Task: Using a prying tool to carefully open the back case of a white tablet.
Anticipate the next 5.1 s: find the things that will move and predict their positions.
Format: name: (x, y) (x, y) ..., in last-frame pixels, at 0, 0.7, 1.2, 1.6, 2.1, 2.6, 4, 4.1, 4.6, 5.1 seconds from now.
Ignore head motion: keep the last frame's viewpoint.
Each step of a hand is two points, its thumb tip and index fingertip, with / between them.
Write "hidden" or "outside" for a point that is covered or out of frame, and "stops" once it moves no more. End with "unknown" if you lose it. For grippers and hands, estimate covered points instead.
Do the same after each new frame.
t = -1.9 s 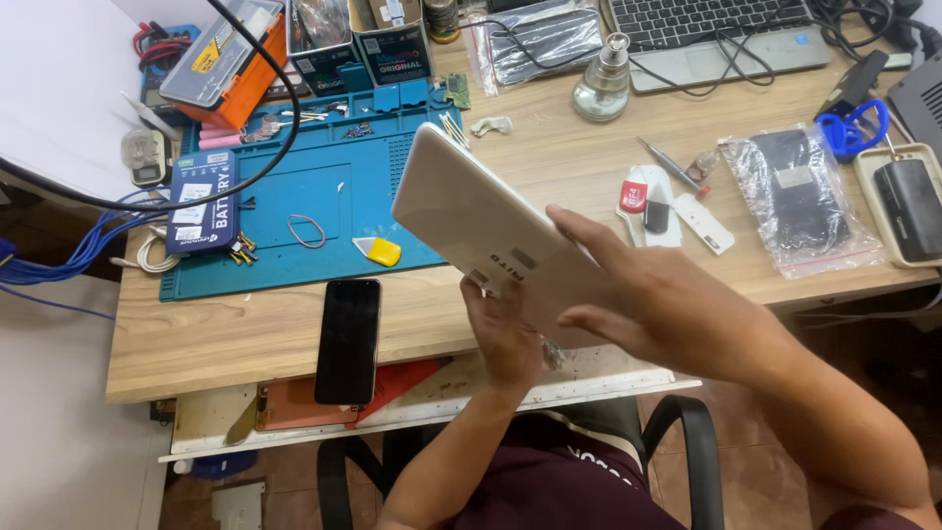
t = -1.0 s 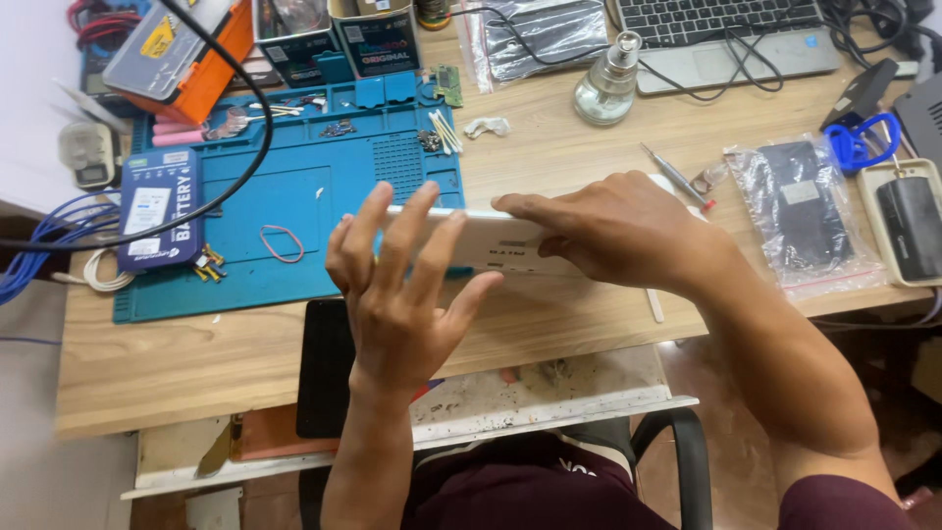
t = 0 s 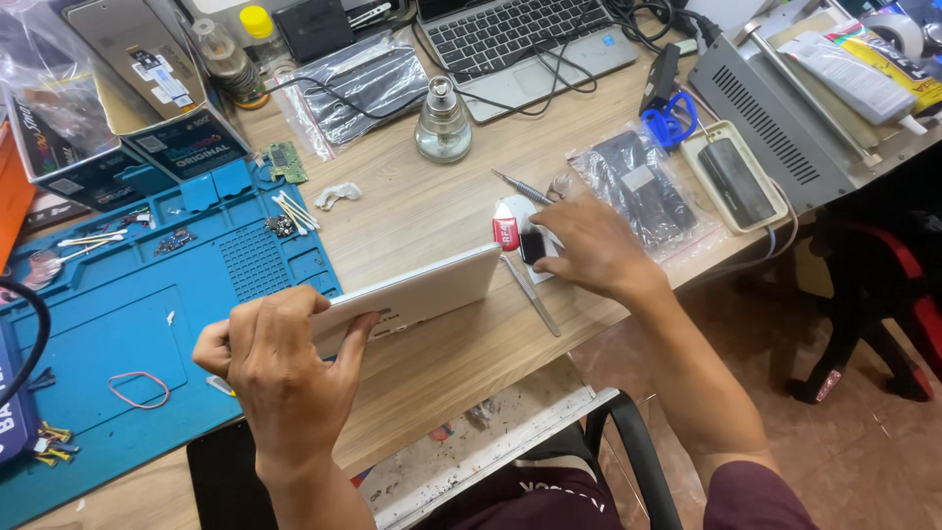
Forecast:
white tablet: (386, 302) (380, 303) (362, 303) (345, 298) (331, 302) (325, 304) (337, 312) (337, 314) (357, 319) (371, 355)
thin black prying tool: (531, 244) (549, 218) (569, 190) (412, 289) (361, 299) (347, 310) (379, 302) (382, 294) (537, 238) (539, 298)
left hand: (373, 308)/(319, 307) (370, 319)/(327, 310) (359, 308)/(316, 309) (347, 308)/(320, 319) (335, 310)/(311, 315) (347, 307)/(311, 314) (353, 310)/(312, 318) (347, 321)/(291, 321) (291, 355)/(201, 375) (316, 425)/(221, 450)
right hand: (535, 268)/(531, 219) (564, 215)/(556, 206) (559, 196)/(589, 183) (401, 295)/(399, 293) (357, 301)/(361, 297) (336, 295)/(347, 307) (358, 300)/(358, 301) (362, 292)/(364, 293) (489, 219)/(514, 227) (518, 292)/(540, 289)

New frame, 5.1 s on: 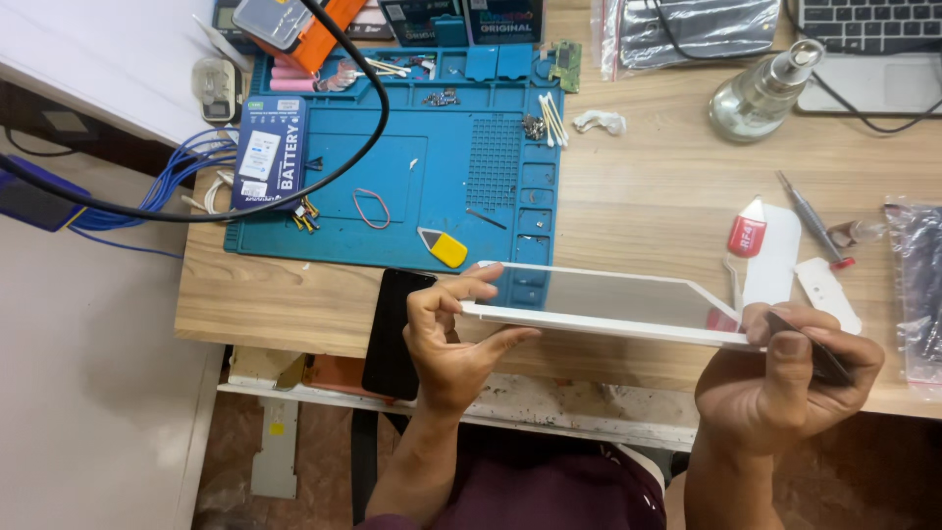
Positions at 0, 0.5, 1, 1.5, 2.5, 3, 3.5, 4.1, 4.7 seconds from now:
white tablet: (606, 305) (604, 319) (620, 298) (626, 291) (594, 304) (595, 307) (593, 308) (612, 301) (613, 307)
thin black prying tool: (812, 353) (796, 376) (810, 329) (810, 315) (580, 337) (579, 341) (575, 344) outside hidden
left hand: (535, 335)/(463, 310) (532, 364)/(476, 331) (540, 308)/(506, 296) (560, 297)/(519, 282) (542, 335)/(510, 325) (543, 348)/(510, 328) (544, 334)/(514, 341) (554, 335)/(516, 313) (566, 332)/(515, 302)
right hand: (789, 333)/(815, 343) (768, 355)/(794, 368) (772, 303)/(797, 307) (765, 294)/(790, 295) (549, 338)/(550, 336) (549, 343)/(551, 338) (549, 343)/(551, 339) (905, 265)/(931, 270) (769, 335)/(751, 321)

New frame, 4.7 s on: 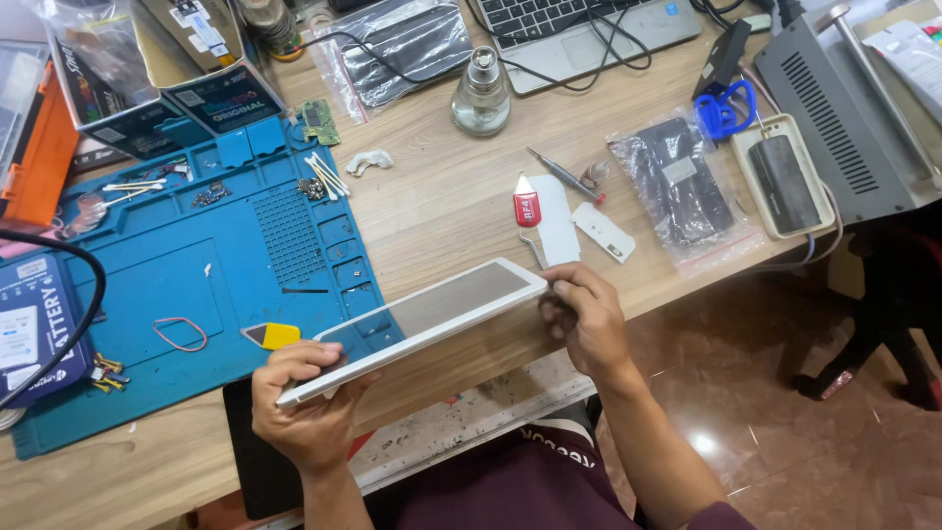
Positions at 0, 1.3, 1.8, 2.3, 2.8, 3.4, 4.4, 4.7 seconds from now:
white tablet: (419, 327) (404, 252) (377, 270) (370, 269) (337, 254) (329, 254) (318, 261) (316, 263)
left hand: (376, 375)/(315, 372) (307, 287)/(285, 277) (270, 305)/(253, 305) (330, 278)/(283, 261) (315, 257)/(313, 252) (328, 257)/(313, 267) (332, 270)/(294, 249) (331, 271)/(302, 262)
right hand: (559, 286)/(543, 281) (495, 240)/(503, 246) (485, 259)/(485, 252) (476, 261)/(480, 264) (509, 204)/(515, 195) (371, 262)/(370, 264) (351, 264)/(362, 267) (345, 264)/(361, 267)

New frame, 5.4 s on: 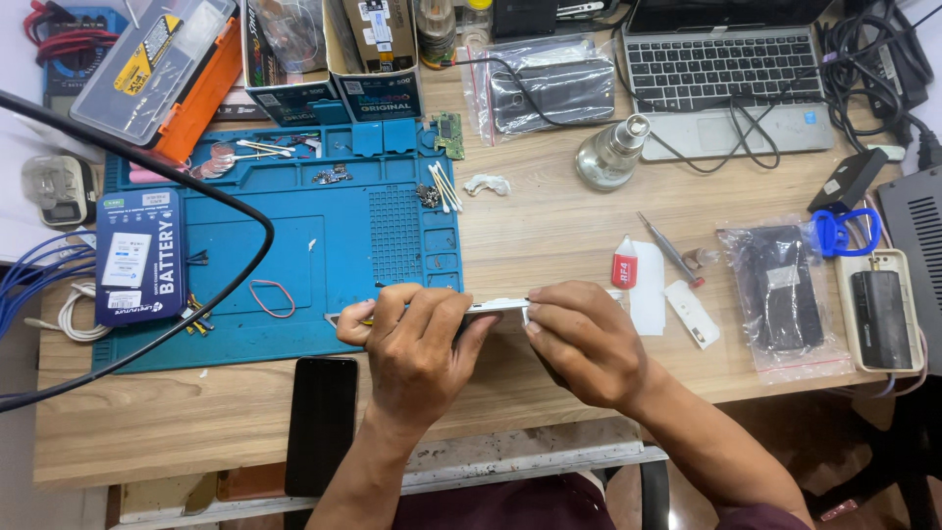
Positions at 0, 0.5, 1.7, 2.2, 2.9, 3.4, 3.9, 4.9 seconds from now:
thin black prying tool: (565, 335) (567, 330) (596, 346) (602, 319) (616, 340) hidden hidden (624, 330)
left hand: (502, 318)/(472, 303) (494, 319)/(471, 302) (515, 307)/(516, 313) (521, 310)/(516, 313) (539, 303)/(537, 305) (543, 306)/(539, 308) (544, 308)/(539, 311) (554, 316)/(543, 316)
right hand: (525, 330)/(525, 332) (535, 312)/(538, 317) (567, 317)/(563, 320) (567, 306)/(574, 308) (583, 314)/(582, 314) (593, 320)/(591, 320) (594, 333)/(588, 332) (594, 316)/(603, 324)

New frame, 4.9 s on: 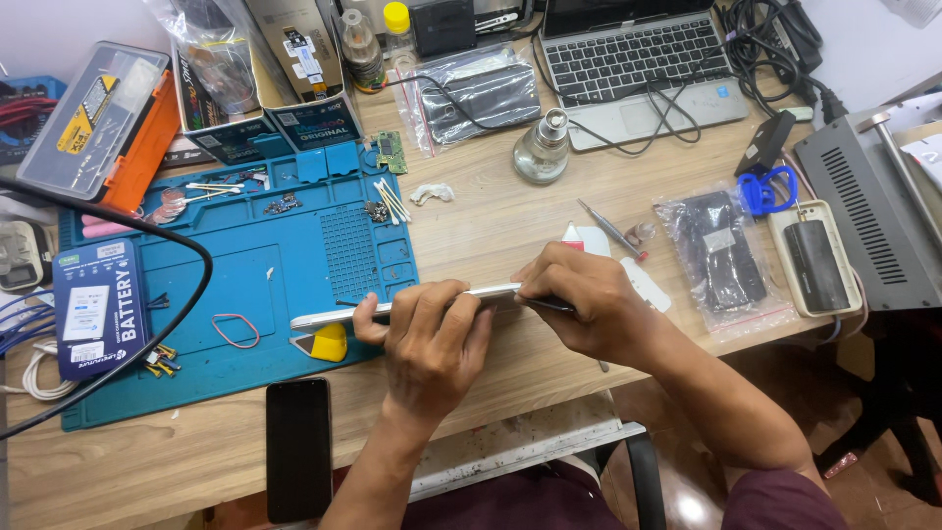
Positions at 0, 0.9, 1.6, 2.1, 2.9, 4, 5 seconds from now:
white tablet: (431, 306) (434, 304) (439, 308) (440, 307) (434, 336) (442, 345) (432, 352)
thin black prying tool: (549, 303) hidden (561, 325) (626, 303) hidden hidden hidden
left hand: (487, 301)/(475, 302) (495, 298)/(487, 302) (496, 303)/(487, 309) (491, 312)/(488, 301) (401, 354)/(267, 303) (392, 343)/(318, 333) (296, 344)/(306, 331)
right hand: (522, 295)/(528, 301) (529, 310)/(526, 309) (531, 305)/(536, 309) (590, 273)/(596, 279) (528, 347)/(524, 331) (533, 342)/(536, 334) (531, 360)/(528, 351)

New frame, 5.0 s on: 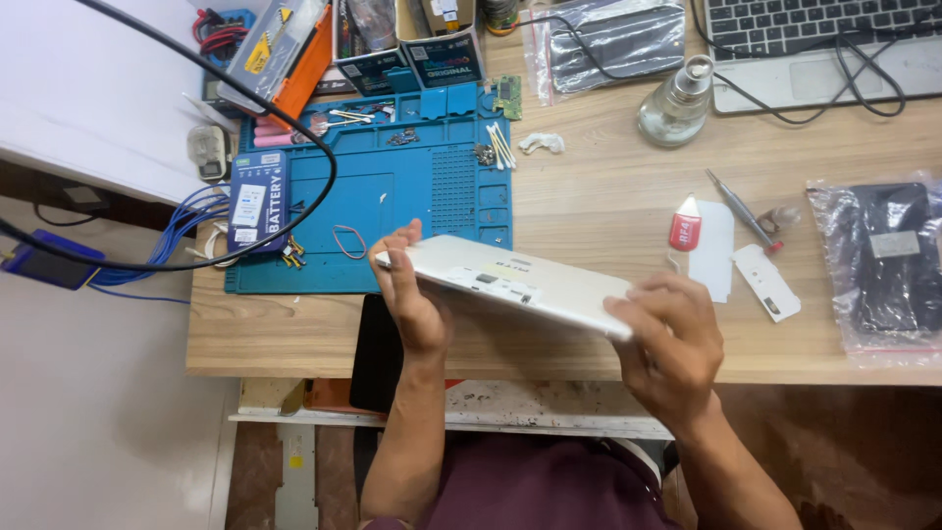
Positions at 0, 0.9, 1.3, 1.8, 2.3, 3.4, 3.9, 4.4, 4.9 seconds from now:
white tablet: (508, 286) (537, 291) (539, 293) (531, 300) (529, 302) (604, 262) (592, 260) stops
left hand: (391, 252)/(402, 246) (379, 263)/(419, 234) (384, 265)/(420, 246) (382, 269)/(416, 259) (377, 272)/(412, 270) (498, 244)/(500, 239) stops
right hand: (604, 314)/(604, 306) (648, 325)/(652, 323) (648, 322)/(656, 316) (655, 346)/(641, 351) (633, 367)/(625, 374) (731, 249)/(773, 203) (599, 259)/(597, 267) (586, 247)/(584, 253) (598, 246)/(596, 248)

